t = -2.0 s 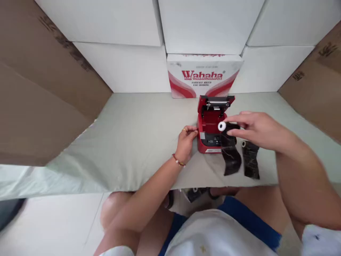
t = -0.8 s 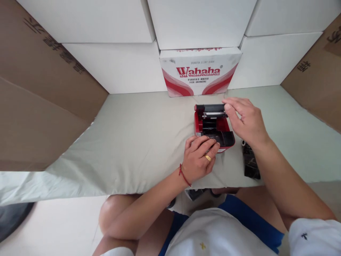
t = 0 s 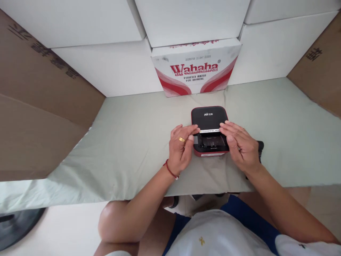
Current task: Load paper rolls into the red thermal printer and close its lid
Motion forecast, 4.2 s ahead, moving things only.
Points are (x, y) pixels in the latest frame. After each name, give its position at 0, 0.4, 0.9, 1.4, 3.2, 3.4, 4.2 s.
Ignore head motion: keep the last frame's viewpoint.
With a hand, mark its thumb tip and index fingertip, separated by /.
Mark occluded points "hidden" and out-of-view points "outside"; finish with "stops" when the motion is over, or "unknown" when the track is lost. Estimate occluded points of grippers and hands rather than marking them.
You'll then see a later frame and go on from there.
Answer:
red thermal printer's hinged lid: (209, 119) (208, 101) stops
black paper roll with white core: (212, 141) (212, 141) (212, 141) (210, 129) (239, 158) stops
black paper roll with white core: (260, 148) (260, 148) (260, 148) (260, 148) hidden (241, 142) (207, 130)
left hand: (191, 136)/(199, 128) (195, 134)/(184, 115) (197, 135)/(183, 113) (188, 129)/(189, 124) (191, 130)/(189, 132) (188, 131)/(187, 132) (213, 156)/(222, 147)
right hand: (229, 136)/(215, 129) (229, 157)/(217, 149) (226, 156)/(215, 152) (214, 121)/(210, 122) unknown

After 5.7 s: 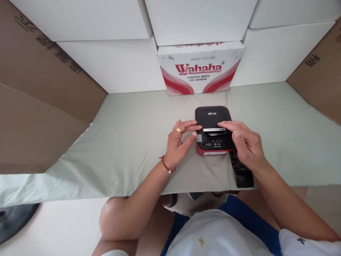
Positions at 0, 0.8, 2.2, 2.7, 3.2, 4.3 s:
red thermal printer's hinged lid: (213, 119) (212, 102) (212, 102) (212, 102) (212, 102) (213, 111)
black paper roll with white core: (242, 171) (242, 171) (242, 171) (228, 146) (215, 123) (214, 128)
left hand: (197, 133)/(197, 124) (201, 137)/(190, 114) (187, 114)/(183, 115) (190, 114)/(187, 115) (209, 148)/(215, 135) (213, 152)/(222, 151)
right hand: (233, 134)/(216, 130) (232, 153)/(222, 149) (248, 139)/(240, 136) unknown

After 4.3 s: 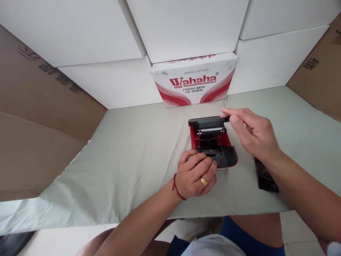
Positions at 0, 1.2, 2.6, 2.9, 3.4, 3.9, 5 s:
red thermal printer's hinged lid: (209, 124) (207, 114) stops
black paper roll with white core: (210, 144) (213, 155) (209, 141) (255, 152) (245, 183) stops
black paper roll with white core: (265, 176) (265, 176) (265, 176) (265, 176) (263, 161) hidden (206, 143)
left hand: (212, 171)/(221, 169) (194, 151)/(183, 127) (194, 137)/(194, 127) (194, 137)/(193, 129) (194, 137)/(193, 130) (184, 139)/(185, 131) (213, 172)/(221, 165)
right hand: (229, 119)/(216, 114) (233, 169)/(219, 157) (209, 138)/(209, 137) (248, 139)/(248, 139) (259, 152)/(255, 150) unknown

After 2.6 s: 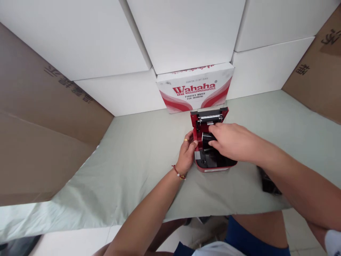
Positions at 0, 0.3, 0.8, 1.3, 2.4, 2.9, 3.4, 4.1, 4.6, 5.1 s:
red thermal printer's hinged lid: (209, 117) (209, 117) (209, 117) (209, 117) (209, 117) (210, 135) (210, 134) (209, 117) stops
black paper roll with white core: (211, 142) (254, 150) (246, 179) stops
black paper roll with white core: (269, 183) (269, 183) (264, 161) hidden (208, 144) (215, 155) (212, 151) (212, 151) (212, 151) (211, 145)
left hand: (197, 139)/(196, 130) (197, 139)/(196, 131) (197, 139)/(196, 132) (188, 141)/(188, 133) (216, 170)/(223, 164) (220, 169)/(225, 162) (192, 148)/(198, 134) (198, 150)/(185, 125) (195, 144)/(193, 127) (197, 141)/(194, 128)
right hand: (211, 140)/(211, 138) (248, 139)/(248, 140) (259, 152)/(256, 150) unknown

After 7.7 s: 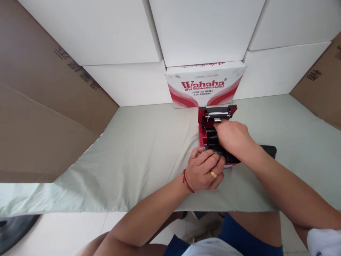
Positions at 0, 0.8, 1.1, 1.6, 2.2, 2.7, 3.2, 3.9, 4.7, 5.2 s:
red thermal printer's hinged lid: (217, 114) (217, 115) (217, 131) (218, 131) (217, 114) stops
black paper roll with white core: (214, 138) (215, 140) (219, 150) (217, 152) (217, 152) (217, 152) (233, 153) (263, 156) (249, 182) (249, 182)
black paper roll with white core: (269, 151) (269, 151) (269, 151) (269, 151) (269, 151) (269, 151) (269, 151) (269, 151) (236, 142) (221, 138)
left hand: (222, 167)/(227, 162) (222, 167)/(232, 164) (222, 166)/(230, 162) (199, 144)/(204, 140) (205, 148)/(194, 120) (207, 149)/(197, 120) (204, 138)/(200, 126) (203, 138)/(200, 127) (202, 138)/(200, 128) (198, 139)/(196, 128)
right hand: (223, 131)/(217, 132) (234, 108)/(228, 101) (243, 137)/(225, 138) (239, 140)/(224, 143) (230, 172)/(222, 162) (227, 167)/(223, 164) unknown

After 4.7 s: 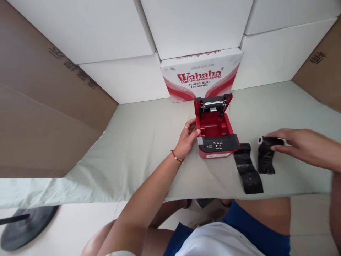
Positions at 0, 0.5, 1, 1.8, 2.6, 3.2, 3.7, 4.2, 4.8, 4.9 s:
red thermal printer's hinged lid: (213, 105) (213, 105) (213, 105) (212, 118) (214, 120) (213, 104) stops
black paper roll with white core: (234, 131) (218, 128) (212, 131) (216, 138) (216, 136) (216, 136) (216, 136) (212, 129) (266, 147) (270, 170)
left hand: (199, 129)/(197, 119) (194, 129)/(192, 119) (219, 154)/(226, 144) (222, 152)/(227, 147) (199, 134)/(205, 130) (200, 137)/(190, 112) (202, 137)/(197, 113) stops

